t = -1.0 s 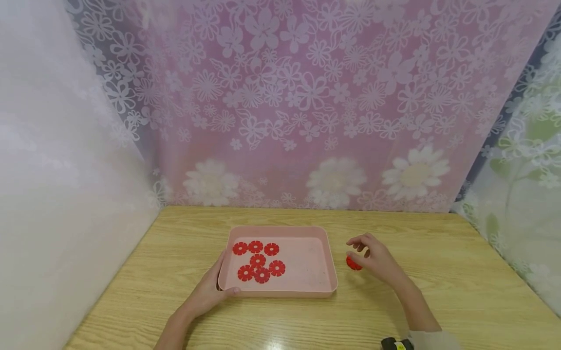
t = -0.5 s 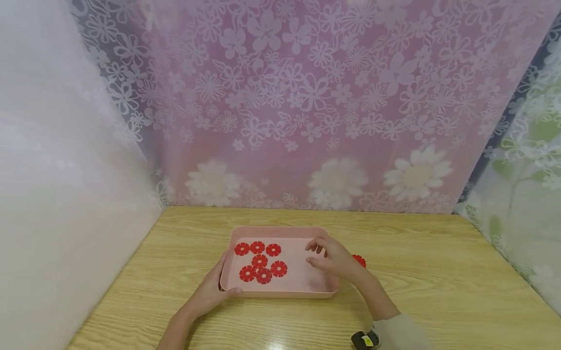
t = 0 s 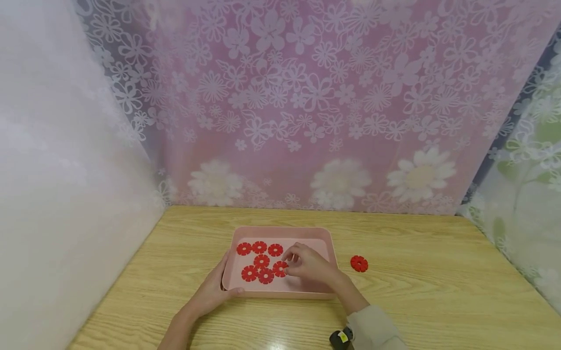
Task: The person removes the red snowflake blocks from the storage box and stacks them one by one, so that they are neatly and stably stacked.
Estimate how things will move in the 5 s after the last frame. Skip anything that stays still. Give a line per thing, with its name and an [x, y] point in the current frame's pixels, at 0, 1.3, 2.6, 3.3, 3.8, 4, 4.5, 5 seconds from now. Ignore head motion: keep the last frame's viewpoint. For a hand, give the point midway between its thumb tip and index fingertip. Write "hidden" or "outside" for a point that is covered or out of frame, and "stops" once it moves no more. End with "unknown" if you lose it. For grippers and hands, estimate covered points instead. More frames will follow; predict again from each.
red snowflake block: [280, 269] [281, 268] [314, 254] [353, 251] [363, 256] [363, 258] [360, 261] [360, 261]
right hand: [290, 265] [290, 269] [324, 257] [363, 254] [372, 258] [373, 260] [370, 263] [369, 263]

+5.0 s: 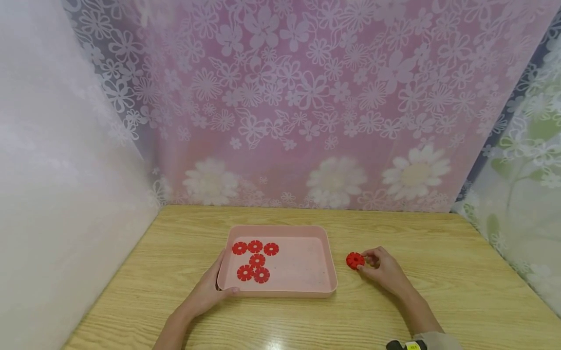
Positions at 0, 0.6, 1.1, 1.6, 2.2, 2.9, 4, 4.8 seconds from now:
right hand: [365, 261] [364, 261] [364, 260] [362, 250] [314, 252] [272, 271] [271, 275] [274, 270]

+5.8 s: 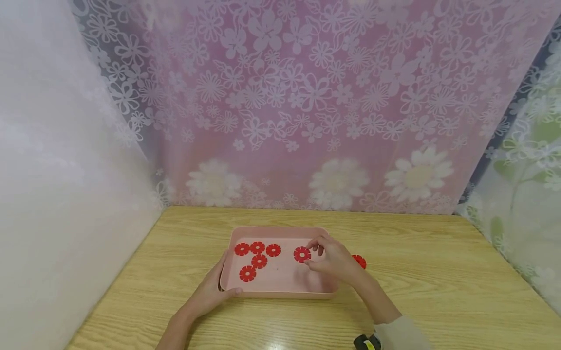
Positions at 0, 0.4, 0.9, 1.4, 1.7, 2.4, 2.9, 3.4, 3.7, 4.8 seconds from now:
red snowflake block: [302, 255] [320, 252] [340, 249] [354, 252] [359, 255] [358, 259] [358, 261] [358, 261] [358, 261] hidden
right hand: [312, 257] [330, 254] [350, 252] [363, 254] [368, 257] [368, 261] [367, 262] [367, 263] [367, 263] [339, 248]

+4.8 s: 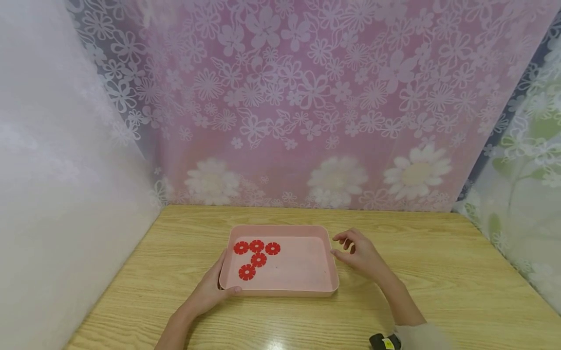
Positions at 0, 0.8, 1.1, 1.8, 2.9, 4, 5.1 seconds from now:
red snowflake block: [247, 272] [247, 272] [247, 272] [247, 272] [248, 270] [276, 259] [330, 248]
right hand: [338, 246] [270, 261] [260, 266] [257, 270] [258, 270] [287, 261] [339, 251]

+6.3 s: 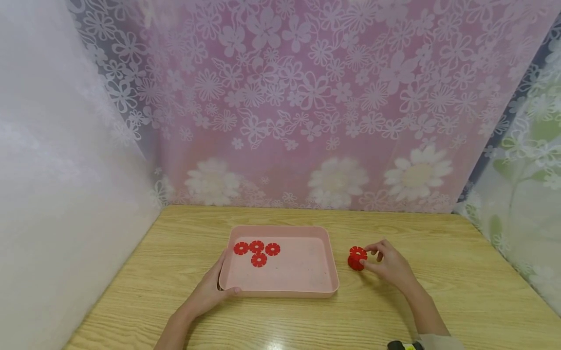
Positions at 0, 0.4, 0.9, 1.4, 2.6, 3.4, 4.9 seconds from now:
right hand: [367, 256] [366, 259] [366, 260] [366, 260] [366, 260] [360, 249] [282, 248]

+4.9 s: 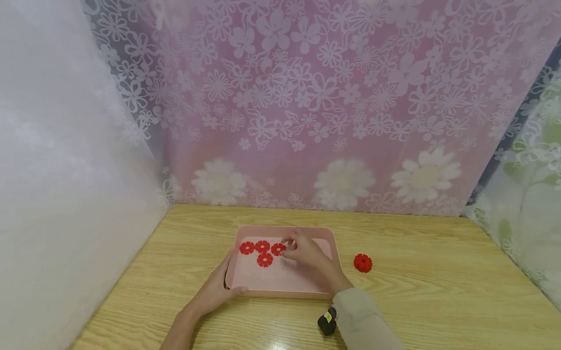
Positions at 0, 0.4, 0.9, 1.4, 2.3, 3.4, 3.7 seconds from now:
red snowflake block: [279, 249] [279, 249] [278, 250] [282, 249] [294, 248] [345, 245] [356, 246]
right hand: [288, 248] [288, 251] [288, 251] [290, 249] [304, 251] [355, 250] [366, 250]

